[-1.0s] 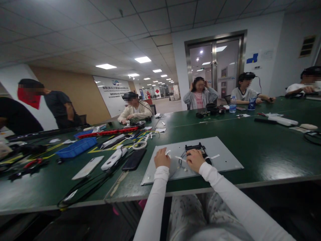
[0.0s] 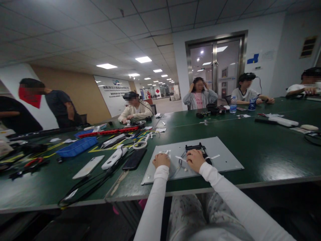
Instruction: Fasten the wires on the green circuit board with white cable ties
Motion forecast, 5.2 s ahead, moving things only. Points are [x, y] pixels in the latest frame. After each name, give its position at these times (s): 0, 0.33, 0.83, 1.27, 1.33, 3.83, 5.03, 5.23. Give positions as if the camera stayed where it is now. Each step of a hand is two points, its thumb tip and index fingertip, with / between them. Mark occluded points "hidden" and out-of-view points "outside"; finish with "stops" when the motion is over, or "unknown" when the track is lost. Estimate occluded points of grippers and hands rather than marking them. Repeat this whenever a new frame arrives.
white cable tie: [168, 153] [168, 153] [168, 153] [169, 153] [169, 153] [173, 141] [176, 146] [177, 145]
left hand: [167, 159]/[168, 156] [166, 158]/[167, 155] [166, 157]/[169, 153] [168, 157]/[171, 151] [168, 157]/[170, 151] [172, 147]/[174, 141] [175, 150]/[176, 145] [177, 148]/[177, 143]
right hand: [189, 161]/[187, 162] [189, 160]/[187, 162] [189, 161]/[187, 163] [189, 161]/[187, 163] [189, 161]/[187, 162] [195, 214]/[176, 210] [211, 146]/[213, 141] [210, 144]/[212, 140]

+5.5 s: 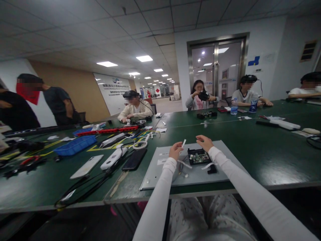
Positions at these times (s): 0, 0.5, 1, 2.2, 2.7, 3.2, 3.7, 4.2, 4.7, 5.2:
white cable tie: [183, 145] [188, 148] [189, 149] [189, 151] stops
left hand: [182, 149]/[182, 143] [186, 154]/[187, 146] [183, 153]/[184, 150] [183, 156]/[186, 154] [184, 156]/[187, 155] [185, 156]/[187, 154] [185, 155]/[187, 154] [185, 155]/[187, 154] [186, 153]/[186, 155] [183, 151]/[183, 156]
right hand: [198, 141]/[197, 138] [191, 144]/[190, 143] [196, 145]/[195, 144] [198, 150]/[193, 148] stops

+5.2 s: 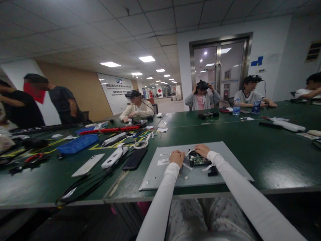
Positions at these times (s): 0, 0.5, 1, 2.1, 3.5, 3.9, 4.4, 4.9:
left hand: [184, 152]/[184, 156] [185, 152]/[185, 157] [183, 152]/[182, 155] [182, 150]/[183, 152] [182, 150]/[183, 152] [182, 150]/[183, 152] [182, 150]/[183, 153] [189, 159]/[185, 151]
right hand: [196, 150]/[194, 150] [196, 150]/[193, 150] [197, 146]/[195, 144] [214, 174]/[210, 167] [209, 176]/[207, 168] [209, 176]/[208, 165] [209, 177]/[207, 169] unknown

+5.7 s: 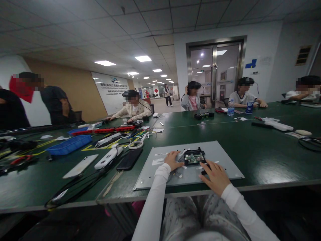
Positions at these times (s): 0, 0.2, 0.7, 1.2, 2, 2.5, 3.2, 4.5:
left hand: [183, 164]/[180, 152] [183, 165]/[180, 152] [184, 168]/[181, 152] [180, 164]/[180, 153] [175, 160]/[180, 154] [172, 159]/[175, 154] [181, 157]/[181, 154] [178, 154]/[178, 156]

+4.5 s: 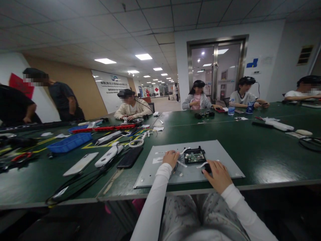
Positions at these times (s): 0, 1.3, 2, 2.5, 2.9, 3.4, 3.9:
grey metal panel with circuit board: [189, 163] [188, 163] [189, 161] [191, 154] [198, 150] [211, 143] [227, 141]
left hand: [178, 153]/[179, 155] [182, 183]/[177, 165] [182, 181]/[178, 163] [183, 173]/[181, 157] [187, 163]/[185, 150] [183, 154]/[181, 144] [178, 154]/[176, 145]
right hand: [206, 170]/[207, 162] [219, 175]/[216, 161] [219, 179]/[214, 162] [217, 176]/[215, 160] [214, 170]/[218, 158] [214, 159]/[222, 152] [229, 153]/[238, 150]

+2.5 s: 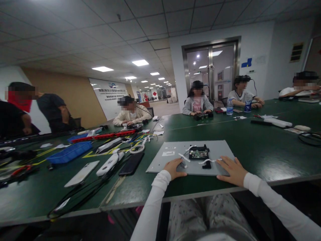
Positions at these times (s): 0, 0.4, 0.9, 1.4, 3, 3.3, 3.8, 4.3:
grey metal panel with circuit board: [193, 157] [200, 152] [212, 144] [228, 141] [252, 137] stops
grey wire bundle with white tie: [184, 161] [184, 161] [184, 161] [184, 161] [256, 141] [260, 141] [264, 141] [266, 150]
left hand: [186, 176]/[183, 160] [190, 165]/[187, 152] [185, 157]/[182, 147] [180, 157]/[177, 149] stops
right hand: [220, 177]/[217, 161] [217, 171]/[219, 159] [216, 160]/[223, 153] [230, 153]/[239, 150] [255, 140]/[256, 139] unknown

